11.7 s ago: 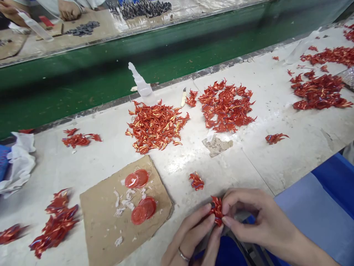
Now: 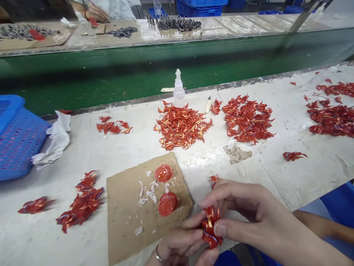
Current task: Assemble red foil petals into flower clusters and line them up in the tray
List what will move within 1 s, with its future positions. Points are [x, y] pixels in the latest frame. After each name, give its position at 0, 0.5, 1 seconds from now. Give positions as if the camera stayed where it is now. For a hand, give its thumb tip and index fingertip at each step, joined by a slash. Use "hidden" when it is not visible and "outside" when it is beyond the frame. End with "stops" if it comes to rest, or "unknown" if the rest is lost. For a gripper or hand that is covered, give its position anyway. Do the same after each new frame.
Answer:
red foil flower cluster: [211, 227] [220, 223] [264, 189]
right hand: [206, 227]/[198, 211] [219, 228]/[210, 214] [266, 194]/[261, 185]

